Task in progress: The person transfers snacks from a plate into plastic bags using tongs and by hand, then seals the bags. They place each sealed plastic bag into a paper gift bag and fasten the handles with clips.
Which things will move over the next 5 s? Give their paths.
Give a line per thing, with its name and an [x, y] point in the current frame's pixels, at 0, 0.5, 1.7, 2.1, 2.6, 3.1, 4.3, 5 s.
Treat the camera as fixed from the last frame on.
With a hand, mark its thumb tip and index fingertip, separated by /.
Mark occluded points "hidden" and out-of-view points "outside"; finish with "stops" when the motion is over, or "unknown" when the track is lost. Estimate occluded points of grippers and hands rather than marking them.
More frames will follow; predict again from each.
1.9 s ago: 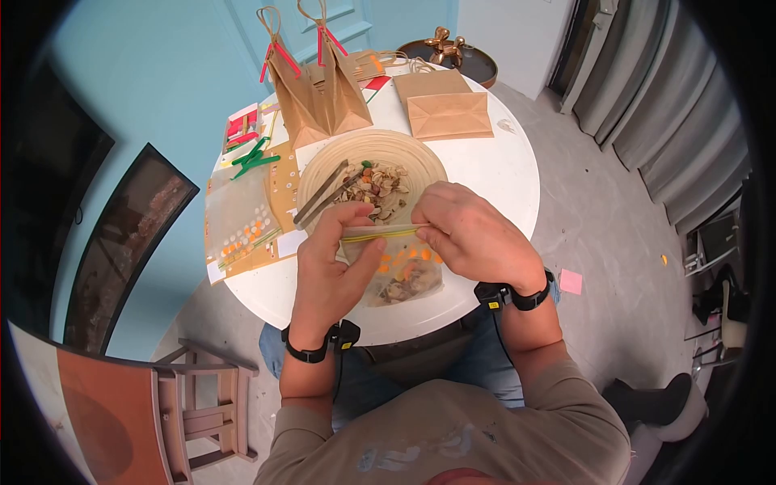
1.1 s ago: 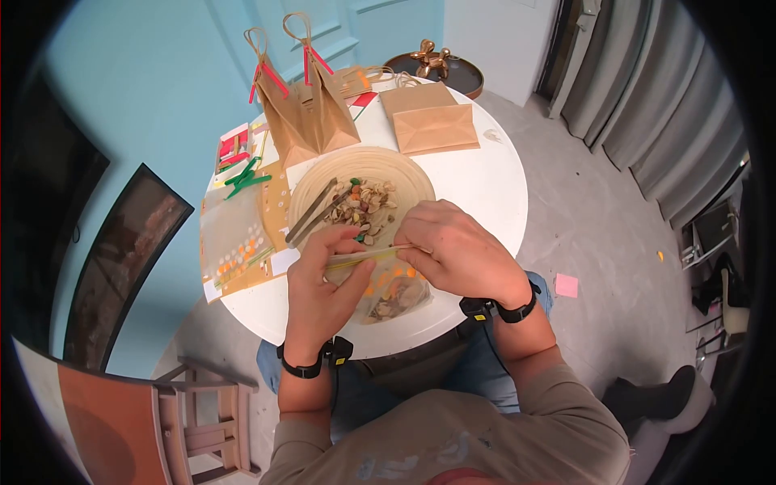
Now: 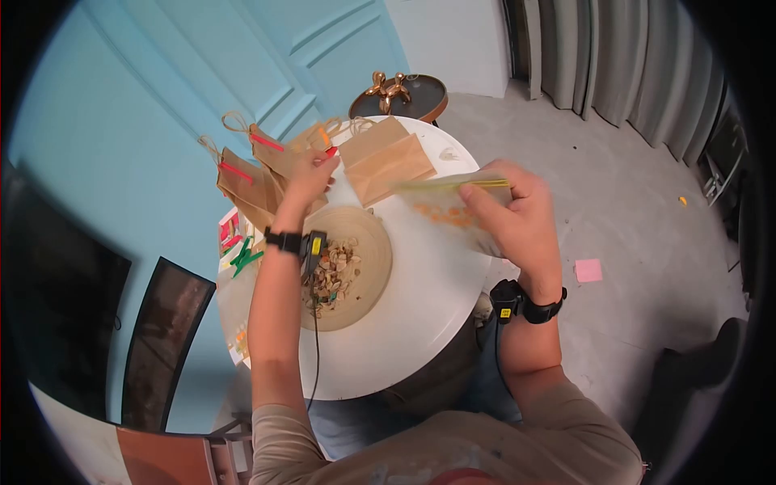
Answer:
zip bag filled with snacks: [456, 212] [469, 192] [334, 395] [336, 382] [309, 396] [229, 270] [219, 308] [254, 336]
brown paper gift bag: [384, 161] [374, 148] [283, 326] [273, 343] [242, 365] [241, 371] [253, 390] [230, 399]
left hand: [335, 160]/[326, 156] [345, 153]/[348, 155] [250, 364]/[221, 338] [237, 385]/[234, 379] [238, 381]/[233, 374] [235, 382]/[229, 377] [263, 379]/[256, 373] [241, 380]/[233, 376]
right hand: [464, 195]/[465, 190] [491, 158]/[490, 159] [343, 385]/[348, 376] [357, 366]/[356, 363] [324, 360]/[337, 339] [195, 182]/[214, 180] [190, 270]/[204, 267] [263, 306]/[279, 300]

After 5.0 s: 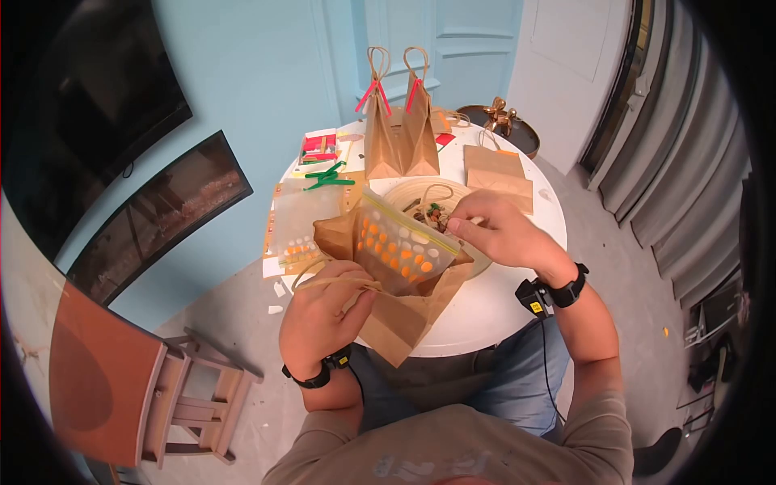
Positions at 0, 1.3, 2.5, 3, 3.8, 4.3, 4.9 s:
brown paper gift bag: [400, 303] [406, 295] [449, 120] [449, 121] stops
brown paper gift bag with orange tab: [497, 175] [497, 175] [497, 175] [497, 175] [513, 191] [510, 203] [512, 196]
left hand: [370, 291]/[369, 282] [384, 293]/[385, 252] [350, 249]/[336, 204] [361, 251]/[349, 204] [350, 251]/[339, 207] [302, 239]/[286, 220] [288, 242]/[270, 227]
right hand: [452, 222]/[459, 224] [430, 307]/[431, 296] [457, 109]/[460, 111] [456, 114]/[460, 114] [525, 197]/[524, 193] [496, 176]/[493, 171] [326, 181]/[321, 178]

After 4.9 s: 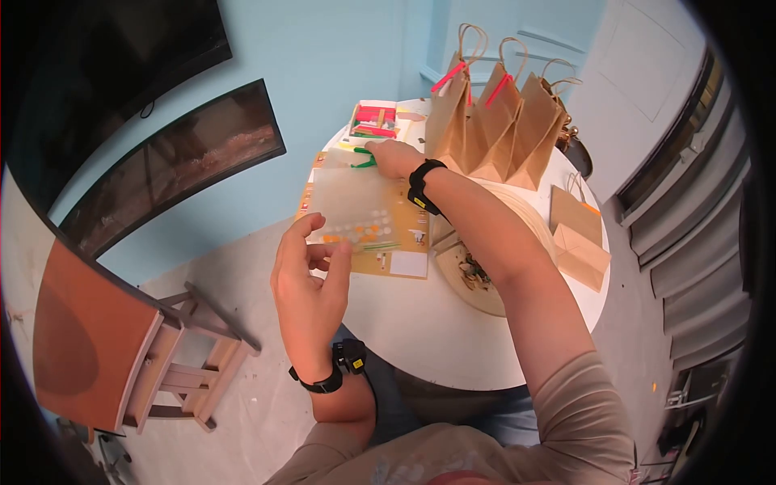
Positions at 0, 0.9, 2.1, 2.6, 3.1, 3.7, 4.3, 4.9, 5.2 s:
green sealing clip: [365, 153] [431, 217] [593, 120] [572, 98] [551, 82] [537, 97] stops
left hand: [341, 247]/[320, 221] [425, 263]/[417, 253] [462, 264]/[458, 227] [460, 262]/[458, 226] [465, 265]/[462, 227] [458, 269]/[459, 227] [459, 278]/[461, 236] [379, 253]/[361, 226] [372, 256]/[367, 244]
right hand: [382, 163]/[376, 157] [454, 236]/[451, 201] [606, 115]/[600, 114] [583, 96]/[579, 93] [565, 80]/[559, 77] [553, 88]/[544, 85] [576, 223]/[568, 204] [579, 237]/[579, 221] [577, 264]/[579, 245]

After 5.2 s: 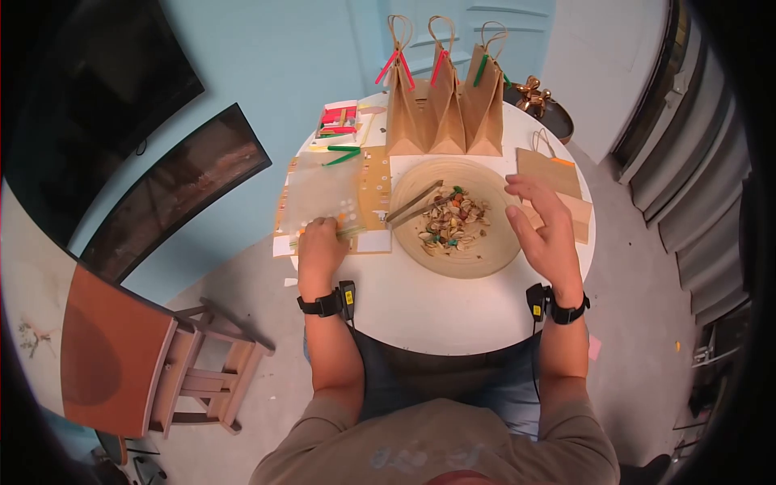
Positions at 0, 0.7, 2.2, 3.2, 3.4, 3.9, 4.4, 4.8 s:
clear zip bag with orange dots: [321, 196] [323, 202] [601, 283] [529, 253] [532, 253] [540, 250] stops
metal tongs: [415, 204] [415, 204] [415, 204] [415, 204] [435, 197] [418, 179] [422, 198] [426, 190]
left hand: [339, 239]/[334, 229] [329, 240]/[329, 237] [536, 311]/[534, 296] [543, 375]/[547, 337] [461, 217]/[448, 191] [426, 191]/[413, 186] [438, 205]/[417, 206] [438, 199]/[420, 190]
right hand: [512, 211]/[511, 190] [528, 236]/[523, 222] [583, 307]/[588, 301] [538, 219]/[537, 218] [544, 220]/[542, 221] [557, 220]/[555, 222] stops

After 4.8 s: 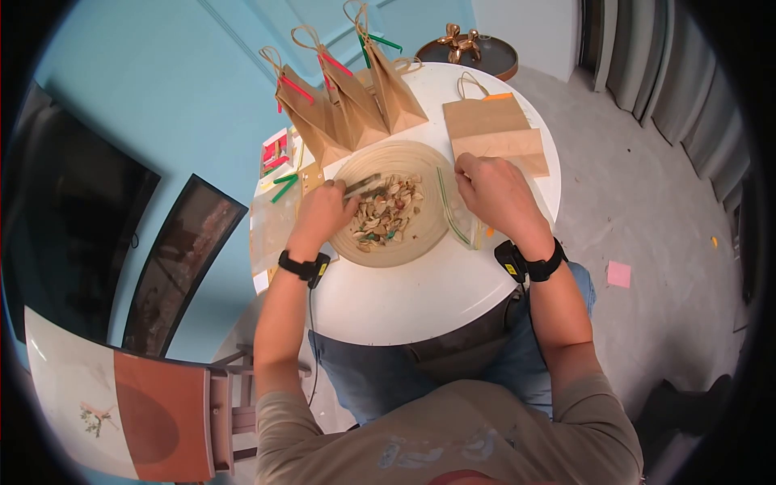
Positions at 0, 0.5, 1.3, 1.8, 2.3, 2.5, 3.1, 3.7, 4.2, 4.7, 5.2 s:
metal tongs: [363, 187] [368, 184] [338, 200] [362, 229] [368, 234] [365, 233] [366, 229] [422, 205] [373, 209] [379, 220] [371, 215]
left hand: [355, 197]/[338, 195] [362, 192]/[344, 187] [330, 212]/[312, 217] [349, 237]/[337, 243] [362, 244]/[344, 245] [361, 244]/[342, 245] [355, 237]/[341, 244] [410, 220]/[391, 217] [358, 213]/[342, 225] [370, 226]/[356, 231] [361, 223]/[350, 230]

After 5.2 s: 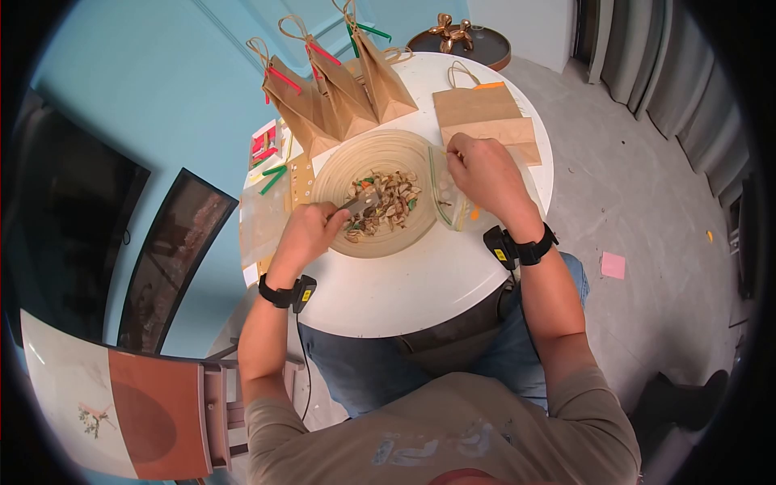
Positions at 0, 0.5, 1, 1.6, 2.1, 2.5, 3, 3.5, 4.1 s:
metal tongs: [358, 205] [409, 189] [367, 173] [385, 210] [380, 212] [372, 201] [421, 184] [402, 183] [333, 220]
left hand: [347, 213]/[337, 221] [398, 199]/[382, 200] [359, 187]/[339, 192] [370, 210]/[352, 221] [369, 219]/[359, 226] [357, 212]/[349, 221] [404, 195]/[389, 198] [394, 194]/[372, 203] [319, 227]/[304, 244]
right hand: [454, 154]/[456, 157] [452, 154]/[452, 158] [470, 144]/[470, 148] [465, 147]/[465, 151] unknown

